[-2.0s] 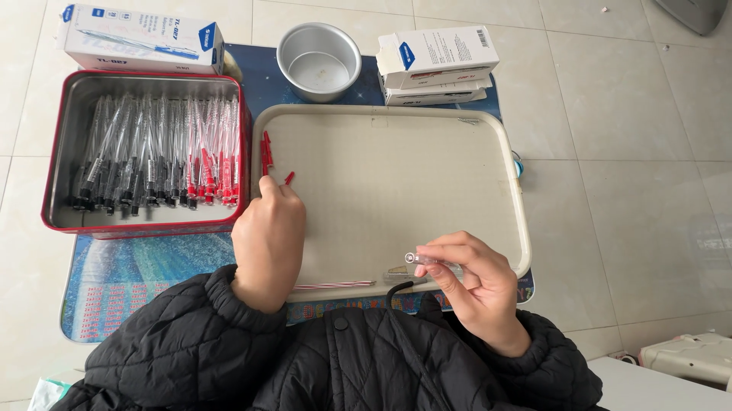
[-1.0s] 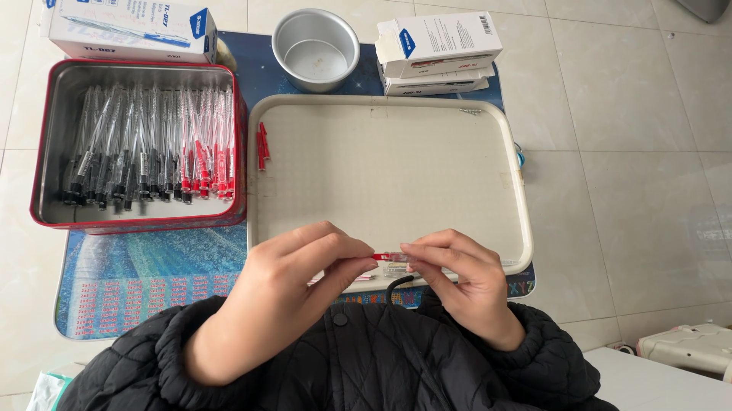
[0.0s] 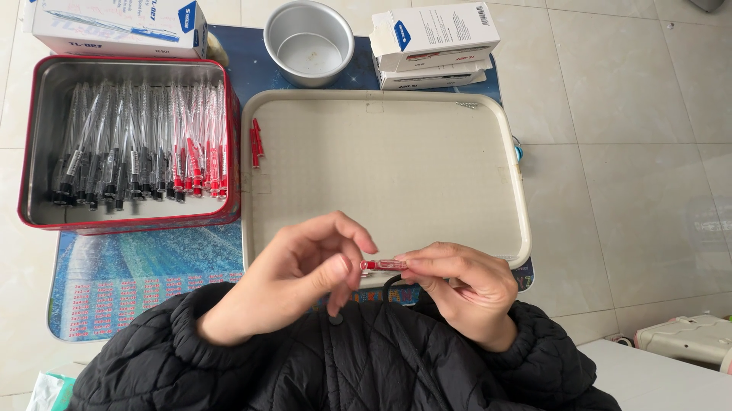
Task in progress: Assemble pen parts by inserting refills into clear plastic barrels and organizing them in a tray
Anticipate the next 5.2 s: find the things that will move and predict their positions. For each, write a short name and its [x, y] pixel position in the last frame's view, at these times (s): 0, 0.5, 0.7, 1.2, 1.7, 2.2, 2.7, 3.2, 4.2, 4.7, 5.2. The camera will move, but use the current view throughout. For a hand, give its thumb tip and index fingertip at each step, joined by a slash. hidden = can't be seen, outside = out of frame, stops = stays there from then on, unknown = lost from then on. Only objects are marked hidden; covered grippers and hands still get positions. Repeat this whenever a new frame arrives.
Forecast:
clear pen barrel: [395, 265] [216, 159] [165, 124] hidden hidden hidden hidden hidden hidden hidden hidden
red pen clip plunger: [381, 265] [199, 184] [156, 154] hidden hidden hidden hidden hidden hidden hidden hidden
small metal spring: hidden hidden hidden hidden hidden hidden [462, 115] [458, 125] [453, 130] [454, 132] [449, 141]
left hand: [344, 265]/[370, 257] [182, 191]/[175, 214] [152, 168]/[147, 195] [275, 254]/[265, 251] [304, 287]/[294, 285] [305, 285]/[295, 284] [300, 282]/[291, 284] [299, 283]/[291, 286] [298, 284]/[291, 286] [297, 274]/[285, 279] [298, 276]/[286, 280]
right hand: [408, 266]/[411, 267] [448, 234]/[454, 205] [469, 224]/[467, 210] [479, 192]/[475, 180] [469, 118]/[474, 118] [463, 121]/[467, 116] [471, 120]/[456, 115] [465, 134]/[455, 123] [458, 132]/[449, 128] [464, 135]/[467, 138] [458, 141]/[459, 128]

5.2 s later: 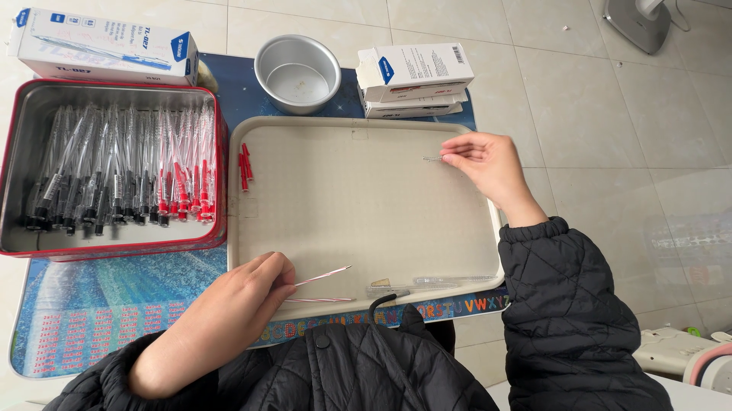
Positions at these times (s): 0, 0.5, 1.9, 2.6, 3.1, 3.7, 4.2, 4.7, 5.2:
red ink refill: [315, 279] [321, 247] [394, 276] [390, 272] [339, 244] [341, 254] [362, 276] [363, 273] [354, 270]
small metal spring: [433, 159] [439, 194] [426, 231] [405, 246] [352, 221] [359, 231] [389, 263] [389, 263] hidden
clear pen barrel: [452, 280] [452, 280] [452, 280] [452, 280] [452, 280] [435, 267] [442, 260] [439, 254] [425, 253]
left hand: [292, 287]/[280, 291] [304, 280]/[311, 260] [371, 307]/[393, 283] [373, 301]/[392, 277] [325, 278]/[338, 259] [324, 279]/[334, 271] [338, 291]/[346, 288] [334, 289]/[343, 283] [325, 283]/[333, 276]
right hand: [442, 159]/[442, 147] [450, 200]/[434, 179] [414, 233]/[422, 241] [398, 245]/[404, 257] [440, 266]/[437, 257] [438, 263]/[436, 269] [433, 258]/[421, 255] [436, 252]/[425, 249] [430, 247]/[419, 243]

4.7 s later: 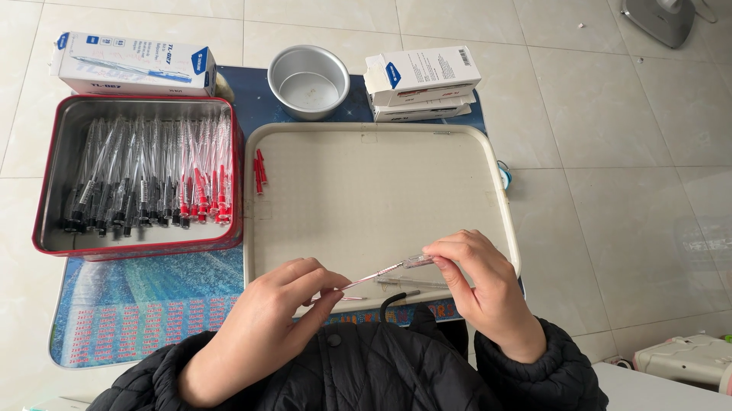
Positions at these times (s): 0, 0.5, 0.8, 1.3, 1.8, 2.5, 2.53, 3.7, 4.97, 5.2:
clear pen barrel: [423, 260] [416, 256] [414, 258] [387, 271] [415, 257] [397, 260] [398, 260] [394, 258] [386, 282] [380, 276]
red pen clip plunger: hidden hidden hidden hidden hidden [293, 163] [295, 166] [347, 283] [378, 286] [371, 276]
left hand: [338, 294]/[347, 289] [329, 288]/[337, 281] [330, 288]/[340, 282] [360, 280]/[362, 274] [254, 195]/[264, 193] [277, 177]/[283, 187] [281, 183]/[287, 192] [335, 288]/[329, 282] [367, 279]/[366, 275] [367, 286]/[354, 281]
right hand: [439, 257]/[428, 254] [432, 252]/[422, 248] [431, 254]/[420, 249] [402, 274]/[388, 258] [425, 261]/[411, 248] [411, 263]/[398, 252] [411, 263]/[397, 252] [405, 262]/[393, 252] [391, 288]/[387, 277] [392, 281]/[386, 277]

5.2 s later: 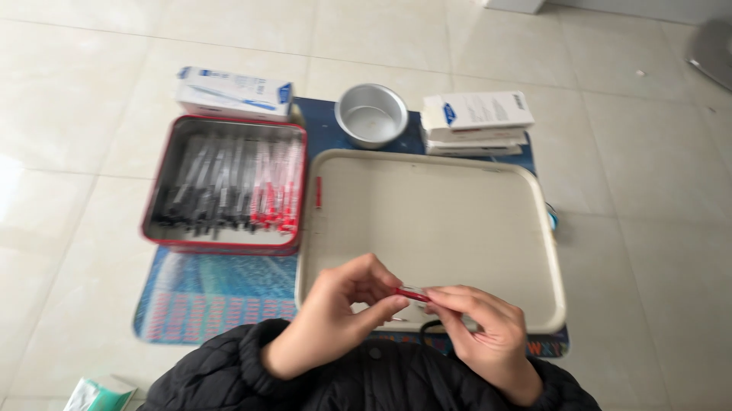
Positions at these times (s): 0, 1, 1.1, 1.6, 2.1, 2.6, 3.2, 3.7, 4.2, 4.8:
red ink refill: [370, 314] [370, 314] [370, 314] [363, 325] [454, 327] [460, 315] [459, 313] [423, 291] [406, 297] [420, 299]
small metal spring: hidden hidden hidden hidden [471, 273] [462, 275] [460, 280] [423, 283] [408, 297] [427, 298]
clear pen barrel: [443, 316] [443, 316] [443, 316] [443, 316] [443, 316] [443, 316] [443, 316] [444, 313] [442, 290] [444, 299]
left hand: [408, 303]/[395, 296] [309, 249]/[330, 225] [353, 288]/[340, 288] [342, 315]/[330, 317] [410, 371]/[437, 332] [407, 359]/[432, 322] [403, 360]/[430, 324] [383, 320]/[398, 305] [363, 304]/[373, 300] [362, 301]/[374, 296]
right hand: [431, 302]/[426, 297] [483, 195]/[486, 172] [480, 186]/[483, 168] [491, 186]/[486, 181] [470, 281]/[464, 290] [463, 279]/[454, 284] [459, 285]/[451, 286] [440, 314]/[437, 298] [448, 299]/[447, 289] [451, 305]/[448, 296]

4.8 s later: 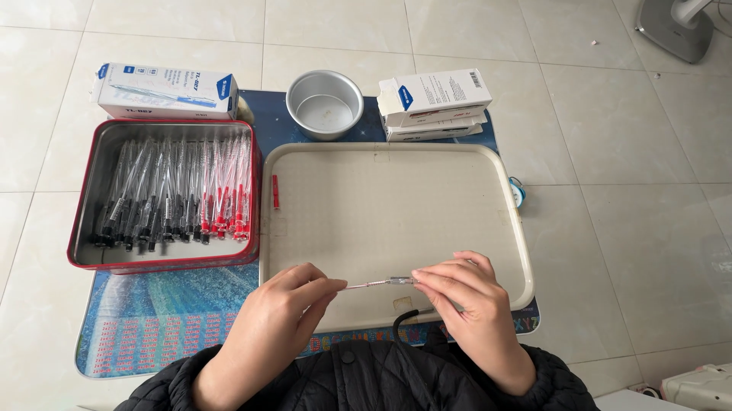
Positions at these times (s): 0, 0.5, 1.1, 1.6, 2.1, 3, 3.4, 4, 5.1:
clear pen barrel: [406, 281] [412, 261] [407, 255] [399, 255] [396, 253] [397, 265] [391, 269] [386, 263] hidden
red pen clip plunger: [276, 192] [276, 192] [334, 216] [345, 231] [364, 243] [380, 263] [384, 269] [361, 252] hidden
left hand: [330, 292]/[342, 286] [328, 206]/[308, 177] [317, 235]/[318, 236] [330, 240]/[322, 238] [344, 245]/[345, 243] [359, 265]/[360, 257] [370, 268]/[368, 264] [344, 249]/[334, 255] [240, 208]/[222, 201]
right hand: [419, 285]/[414, 276] [418, 261]/[413, 251] [411, 256]/[405, 248] [409, 256]/[403, 248] [408, 253]/[402, 245] [402, 269]/[397, 257] [400, 272]/[391, 259] [398, 263]/[401, 236] [417, 246]/[411, 234]

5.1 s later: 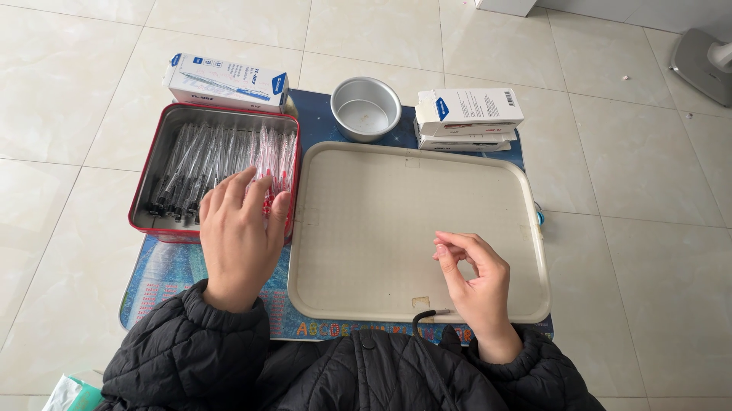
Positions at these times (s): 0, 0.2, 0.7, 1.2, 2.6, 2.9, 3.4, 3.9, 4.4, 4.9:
white pen box with barcode: [470, 108] [470, 108] [470, 108] [470, 108] [470, 108] [470, 108] [470, 108] [470, 108] [470, 108] [454, 128]
left hand: [286, 191]/[269, 184] [290, 192]/[275, 182] [285, 195]/[270, 168] [335, 261]/[324, 254] [347, 259]/[320, 272] [350, 262]/[326, 267] unknown
right hand: [442, 247]/[438, 235] [442, 247]/[437, 235] [439, 247]/[433, 239] [484, 251]/[481, 246] [458, 150]/[464, 85] [453, 150]/[458, 107] [444, 121]/[455, 99] [461, 104]/[461, 104] [438, 144]/[443, 111] [437, 159]/[450, 96]

